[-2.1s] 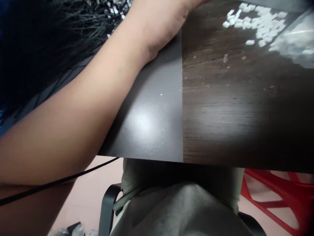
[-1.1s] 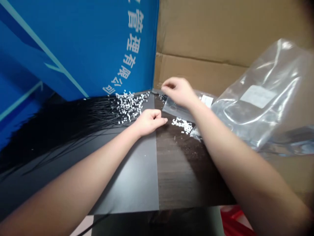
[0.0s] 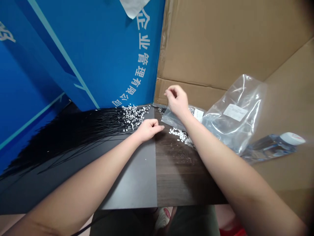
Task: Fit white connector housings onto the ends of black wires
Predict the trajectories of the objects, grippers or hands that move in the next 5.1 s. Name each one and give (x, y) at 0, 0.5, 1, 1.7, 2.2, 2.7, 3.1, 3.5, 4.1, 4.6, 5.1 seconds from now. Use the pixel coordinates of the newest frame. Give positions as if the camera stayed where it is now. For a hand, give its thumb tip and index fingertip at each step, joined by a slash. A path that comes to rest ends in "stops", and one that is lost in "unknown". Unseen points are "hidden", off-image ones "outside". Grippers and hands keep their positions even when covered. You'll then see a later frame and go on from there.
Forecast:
pair of thin black wires: (160, 105) (176, 145) (170, 163) (170, 164) (170, 166) (171, 167) (171, 168) (171, 169) (170, 170) (168, 168) (169, 167)
left hand: (164, 128)/(153, 130) (153, 109)/(152, 118) (170, 132)/(165, 136) (170, 135)/(165, 139) (170, 136)/(164, 139) (170, 135)/(164, 139) (170, 135)/(164, 139) (169, 134)/(164, 137) (169, 134)/(164, 138) (170, 135)/(165, 139) (169, 133)/(166, 135)
right hand: (166, 90)/(166, 92) (180, 98)/(180, 104) (164, 123)/(166, 125) (165, 122)/(166, 124) (165, 123)/(166, 124) (165, 123)/(166, 124) (165, 124)/(166, 124) (166, 122)/(165, 124) (164, 124)/(165, 127) (167, 122)/(166, 124) (169, 123)/(168, 125)

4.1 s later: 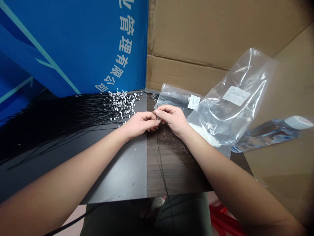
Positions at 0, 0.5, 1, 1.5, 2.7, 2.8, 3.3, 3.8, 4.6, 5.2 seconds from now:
left hand: (161, 122)/(156, 127) (162, 123)/(156, 127) (161, 121)/(157, 124) (157, 112)/(155, 113) (152, 113)/(153, 114) (153, 113)/(154, 114) (154, 113)/(154, 114) (152, 113)/(154, 114) (153, 112)/(153, 112) (156, 114)/(155, 113)
right hand: (155, 111)/(156, 114) (158, 109)/(157, 111) (161, 110)/(159, 113) (158, 113)/(158, 117) (155, 114)/(154, 117) (155, 114)/(155, 117) (155, 114)/(155, 117) (154, 115)/(153, 117) (151, 117)/(153, 119) (152, 117)/(153, 120)

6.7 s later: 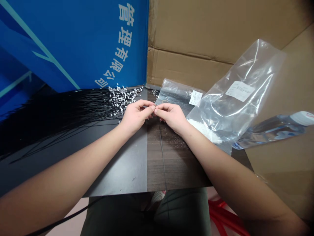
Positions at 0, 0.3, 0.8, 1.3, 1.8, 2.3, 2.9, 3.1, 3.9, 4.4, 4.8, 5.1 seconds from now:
pair of thin black wires: (163, 153) (164, 154) (164, 154) (169, 152) (173, 151) (171, 149) (172, 151) (173, 149) (172, 153) (172, 152) (171, 152) (170, 152)
small white connector housing: hidden hidden hidden hidden hidden (167, 114) (165, 115) (163, 113) (155, 102) (151, 105) (153, 104) (156, 105)
left hand: (157, 108)/(155, 108) (158, 106)/(154, 109) (156, 106)/(153, 109) (155, 106)/(153, 108) (157, 112)/(157, 114) (165, 115)/(162, 116) (164, 116)/(162, 117) (163, 114)/(161, 116) (155, 101)/(150, 100) (152, 105)/(151, 102) (156, 104)/(150, 103) (159, 107)/(153, 105)
right hand: (153, 111)/(155, 114) (152, 112)/(154, 115) (152, 111)/(155, 114) (155, 110)/(157, 112) (171, 95)/(172, 97) (172, 93)/(174, 97) (172, 94)/(174, 97) (174, 94)/(176, 96) (161, 102)/(163, 106) (159, 103)/(162, 107) (158, 104)/(160, 108) (155, 105)/(157, 108)

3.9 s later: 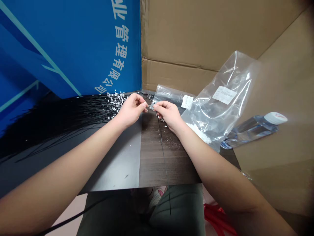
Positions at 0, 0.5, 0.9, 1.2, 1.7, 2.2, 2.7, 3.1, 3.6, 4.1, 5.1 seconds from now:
pair of thin black wires: (163, 152) (164, 152) (162, 151) (160, 151) (162, 151) (164, 152) (165, 152) (164, 151) (166, 151) (170, 150) (171, 149)
left hand: (148, 105)/(143, 104) (145, 108)/(144, 106) (147, 108)/(143, 107) (150, 111)/(146, 109) (149, 110)/(145, 110) (151, 112)/(147, 112) (150, 111)/(149, 113) (147, 111)/(146, 113) (147, 110)/(147, 111) (147, 111)/(147, 111) (143, 107)/(142, 109)
right hand: (153, 106)/(155, 109) (152, 107)/(154, 110) (150, 108)/(153, 111) (147, 109)/(150, 112) (148, 110)/(149, 113) (150, 111)/(150, 113) (149, 110)/(151, 113) (149, 111)/(150, 114) (144, 115)/(147, 118) (146, 114)/(147, 117) (144, 114)/(147, 115)

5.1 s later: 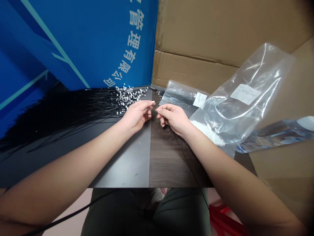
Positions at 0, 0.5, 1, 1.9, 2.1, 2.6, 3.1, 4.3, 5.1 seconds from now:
small white connector housing: (154, 103) (158, 105) (158, 104) (160, 107) (159, 106) (159, 107) (160, 107) (158, 105) (159, 104)
left hand: (155, 103)/(153, 104) (159, 106)/(157, 107) (160, 106)/(158, 107) (162, 107)/(157, 110) (160, 107)/(158, 109) (161, 107)/(158, 110) (161, 108)/(157, 111) (160, 105)/(155, 110) (160, 105)/(157, 108)
right hand: (156, 110)/(158, 111) (156, 109)/(159, 112) (157, 108)/(159, 112) (162, 106)/(161, 109) (162, 106)/(162, 108) (161, 107)/(161, 110) (161, 108)/(162, 110) (156, 108)/(158, 112) (156, 107)/(159, 112)

